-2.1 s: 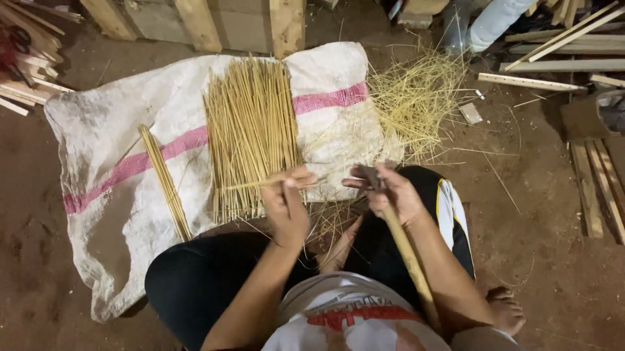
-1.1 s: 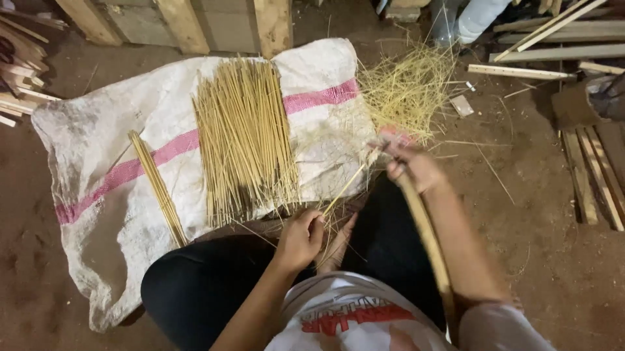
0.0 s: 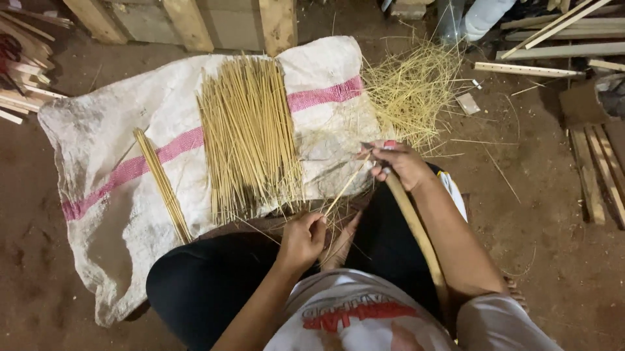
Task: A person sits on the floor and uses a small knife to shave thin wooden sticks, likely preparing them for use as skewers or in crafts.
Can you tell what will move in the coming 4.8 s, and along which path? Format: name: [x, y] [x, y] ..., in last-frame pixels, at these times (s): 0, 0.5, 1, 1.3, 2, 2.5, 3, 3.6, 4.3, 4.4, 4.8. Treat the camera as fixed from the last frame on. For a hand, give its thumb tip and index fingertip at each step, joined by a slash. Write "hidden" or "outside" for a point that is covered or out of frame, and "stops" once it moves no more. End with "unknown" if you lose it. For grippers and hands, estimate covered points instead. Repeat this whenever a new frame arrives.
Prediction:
knife with long wooden handle: [414, 224] [415, 220] [414, 222] [387, 255] [428, 220] [423, 220] [423, 223] [388, 251] [406, 229] stops
thin wooden stick: [332, 206] [330, 209] [331, 209] [327, 211] [326, 216] [326, 217] [324, 219] [319, 210] [315, 209] [309, 218] [304, 225]
left hand: [326, 222]/[326, 221] [326, 221]/[328, 218] [325, 224]/[329, 216] [324, 221]/[327, 215] [322, 229]/[326, 222] [321, 228]/[328, 221] [318, 232]/[329, 222] [322, 213]/[325, 206] [322, 213]/[320, 213] stops
right hand: [375, 151]/[372, 144] [378, 148]/[374, 142] [375, 148]/[371, 143] [337, 202]/[337, 190] [393, 145]/[384, 134] [385, 145]/[375, 136] [386, 140]/[375, 139] [337, 191]/[340, 179] [369, 157]/[359, 149] [372, 158]/[363, 148] [373, 162]/[363, 153]

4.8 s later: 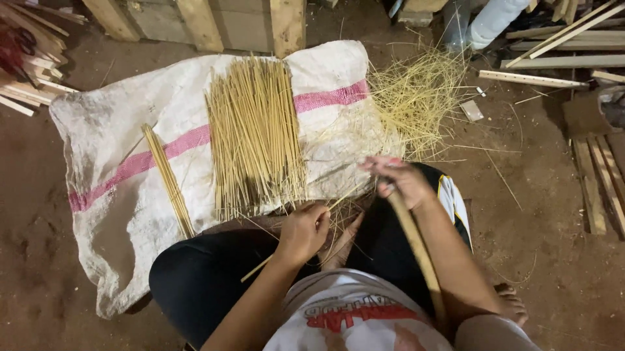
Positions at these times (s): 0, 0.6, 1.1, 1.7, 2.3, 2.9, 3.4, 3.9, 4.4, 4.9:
knife with long wooden handle: [411, 236] [413, 233] [382, 261] [439, 205] [394, 241] [418, 221] [301, 214] [257, 229] [254, 227] [332, 199]
thin wooden stick: [309, 224] [344, 197] [345, 177] [347, 181] [342, 181] [268, 196] [157, 173] hidden hidden hidden
left hand: [327, 214]/[327, 213] [327, 232]/[320, 194] [311, 217]/[313, 215] [301, 230]/[304, 229] [305, 223]/[307, 219] [253, 230]/[258, 228] [188, 204]/[188, 201] [178, 215]/[169, 219] [178, 197]/[177, 198] [246, 157]/[244, 154]
right hand: [379, 164]/[369, 155] [384, 160]/[372, 151] [331, 204]/[321, 195] [429, 117]/[420, 113] [350, 183]/[343, 176] [387, 146]/[379, 138] [233, 170]/[230, 164] [195, 198]/[200, 187] [202, 187]/[206, 180] [280, 129]/[274, 122]

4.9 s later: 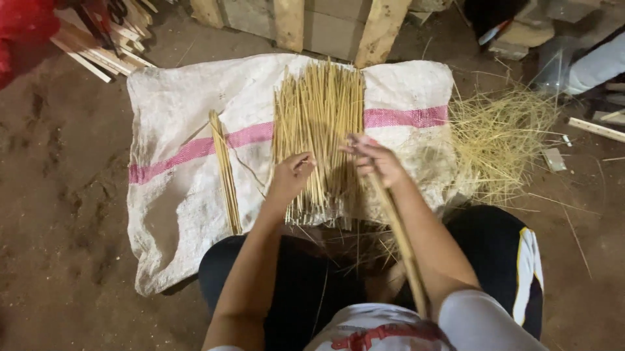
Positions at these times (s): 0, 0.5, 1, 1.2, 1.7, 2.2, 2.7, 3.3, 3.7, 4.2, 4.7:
knife with long wooden handle: [395, 222] [441, 255] [431, 255] [431, 255] [430, 257] [439, 264] [485, 263] [444, 285] [497, 249] [424, 293] [517, 248]
thin wooden stick: hidden hidden hidden hidden hidden [388, 197] [413, 198] [403, 203] [419, 203] [406, 189] [401, 208]
left hand: [314, 162]/[311, 158] [243, 170]/[242, 171] [236, 191]/[226, 190] [228, 184]/[220, 186] [289, 173]/[283, 175] [355, 231]/[353, 225] [356, 244]/[354, 238] [362, 241]/[361, 242] [366, 245]/[367, 240] [362, 233]/[363, 229] [349, 251]/[354, 243]
right hand: [356, 140]/[349, 132] [409, 181]/[401, 175] [394, 190]/[387, 183] [394, 190]/[386, 184] [395, 189]/[385, 184] [404, 187]/[395, 176] [448, 178]/[450, 175] [398, 210]/[392, 202] [482, 156]/[481, 154] [379, 227]/[375, 217] [505, 154]/[503, 149]

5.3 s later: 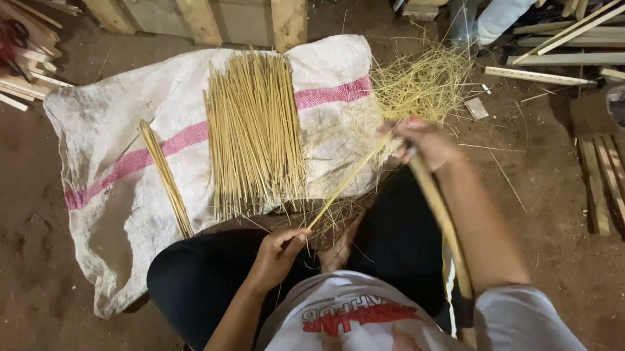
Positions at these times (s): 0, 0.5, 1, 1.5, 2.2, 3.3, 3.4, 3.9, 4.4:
knife with long wooden handle: [436, 203] [398, 237] [378, 259] [397, 250] [437, 217] [434, 215] [428, 219] [441, 197] [424, 217]
left hand: [304, 238]/[311, 231] [308, 234]/[313, 229] [313, 228]/[317, 216] [311, 234]/[318, 224] [300, 232]/[305, 225] [307, 232]/[309, 226] [313, 229]/[316, 225] [304, 226]/[308, 225] [310, 226]/[308, 223]
right hand: [397, 126]/[394, 123] [351, 178]/[345, 172] [328, 210]/[327, 202] [341, 183]/[344, 177] [407, 134]/[409, 134] [397, 142]/[395, 134] [391, 142]/[387, 136] [413, 106]/[408, 102] [378, 143]/[378, 141]

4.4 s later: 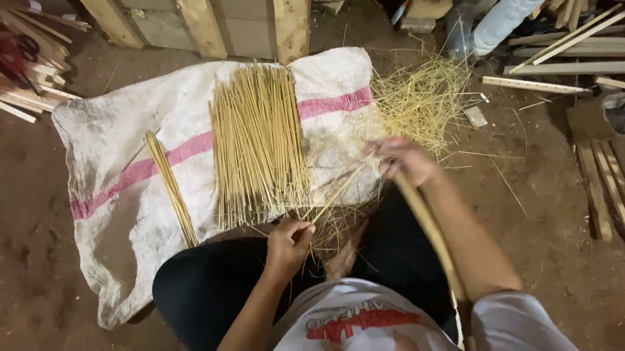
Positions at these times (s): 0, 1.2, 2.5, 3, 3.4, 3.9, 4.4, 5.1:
knife with long wooden handle: [425, 218] [430, 215] [412, 242] [422, 239] [435, 225] [424, 234] [417, 252] [398, 256]
thin wooden stick: [342, 187] [347, 185] [307, 212] [326, 206] [323, 213] [325, 213] [324, 216] [324, 224]
left hand: [312, 228]/[310, 225] [315, 230]/[312, 226] [344, 192]/[346, 190] [325, 216]/[325, 204] [319, 222]/[319, 221] [320, 220]/[323, 222] [326, 221]/[326, 218] [324, 228]/[326, 228]
right hand: [378, 146]/[378, 144] [394, 139]/[386, 132] [382, 175]/[386, 177] [392, 167]/[389, 159] [398, 146]/[394, 138] [384, 162]/[383, 157] [373, 173]/[377, 170] [350, 191]/[348, 190]

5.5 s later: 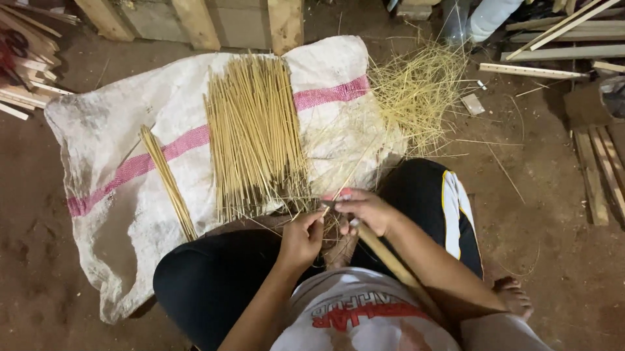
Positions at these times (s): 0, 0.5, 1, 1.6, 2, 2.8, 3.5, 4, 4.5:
knife with long wooden handle: [383, 255] [386, 256] [381, 253] [393, 241] [395, 236] [420, 223] [423, 224] [426, 225] [429, 218]
thin wooden stick: [324, 214] [326, 212] [324, 208] [319, 210] [303, 228] [296, 227] [287, 176] [362, 175] [340, 193]
left hand: [320, 221]/[324, 215] [321, 221]/[325, 216] [322, 218]/[326, 211] [318, 216]/[322, 214] [321, 213]/[320, 212] [317, 207]/[316, 210] [291, 180]/[292, 176] [318, 235]/[314, 215] [297, 240]/[296, 233]
right hand: [336, 206]/[333, 199] [336, 207]/[332, 196] [332, 206]/[333, 201] [348, 176]/[346, 175] [351, 177]/[346, 172] [392, 149]/[385, 142] [410, 137]/[386, 130] [398, 152]/[386, 139] [389, 148]/[380, 142]

